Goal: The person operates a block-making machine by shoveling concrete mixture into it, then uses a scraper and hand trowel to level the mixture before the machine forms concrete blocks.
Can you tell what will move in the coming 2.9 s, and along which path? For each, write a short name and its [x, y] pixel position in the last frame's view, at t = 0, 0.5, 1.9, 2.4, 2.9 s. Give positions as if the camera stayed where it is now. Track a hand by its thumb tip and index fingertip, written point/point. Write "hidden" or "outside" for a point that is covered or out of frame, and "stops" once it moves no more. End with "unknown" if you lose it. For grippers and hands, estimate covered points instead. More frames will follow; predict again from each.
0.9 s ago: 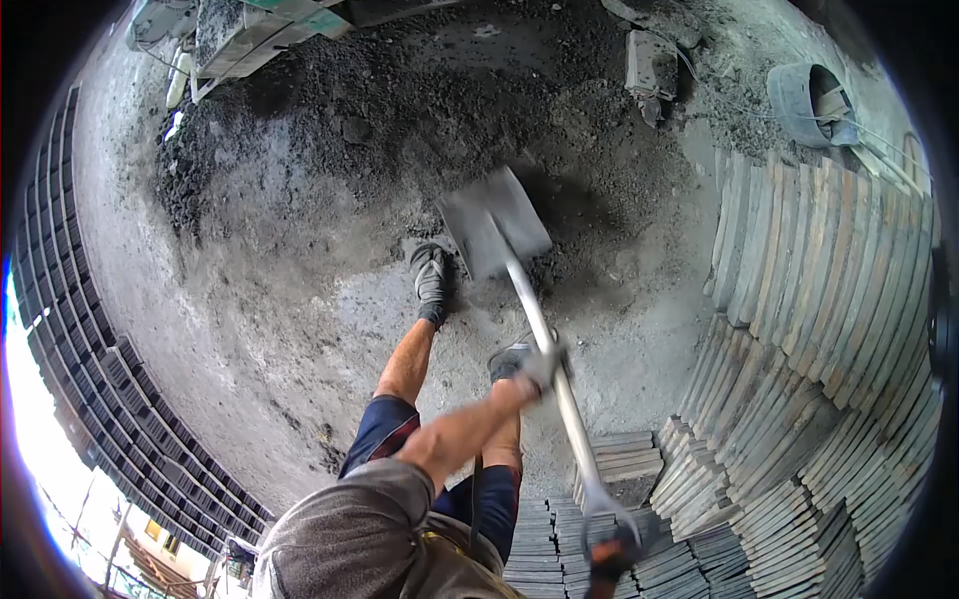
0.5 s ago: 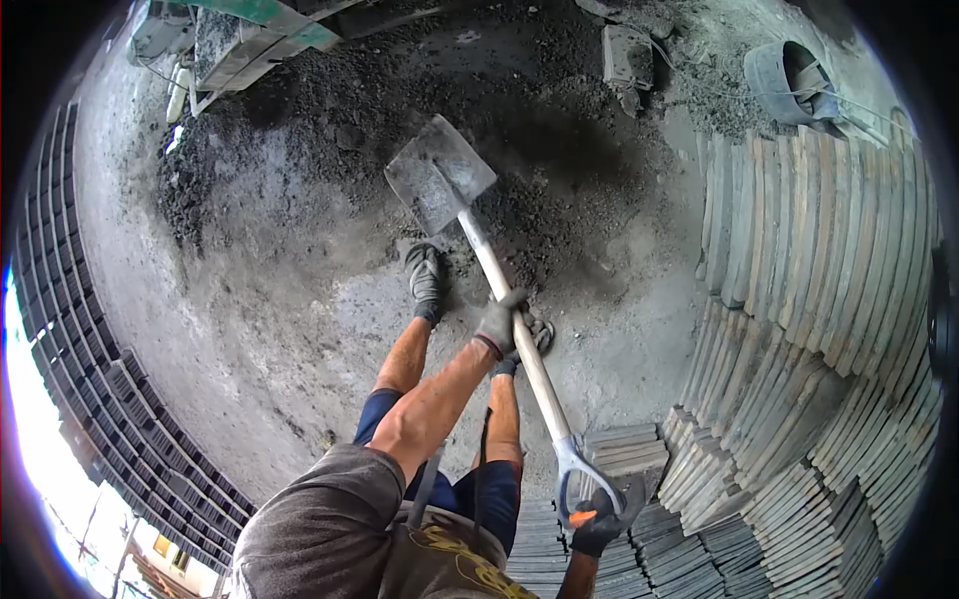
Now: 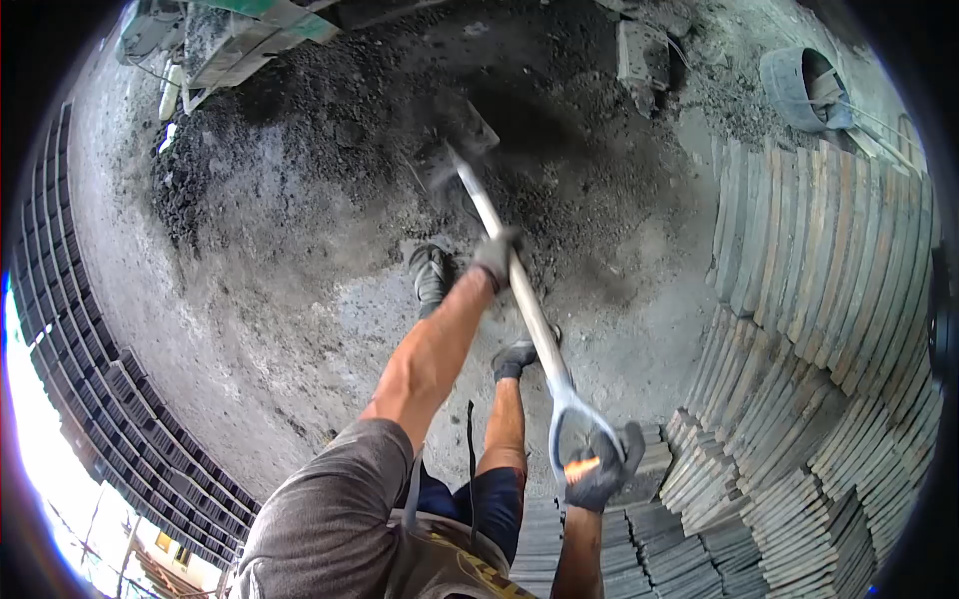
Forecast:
metal shovel with D-grip handle: [493, 228] [512, 297] [437, 184] [434, 263] [405, 212]
left hand: [522, 237]/[520, 252] [537, 304]/[537, 316] [464, 185]/[462, 201] [461, 269]/[461, 283] [434, 224]/[431, 238]
right hand: [609, 451]/[636, 437] [615, 505]/[629, 492] [555, 407]/[587, 395] [539, 456]/[569, 444] [485, 442]/[521, 430]

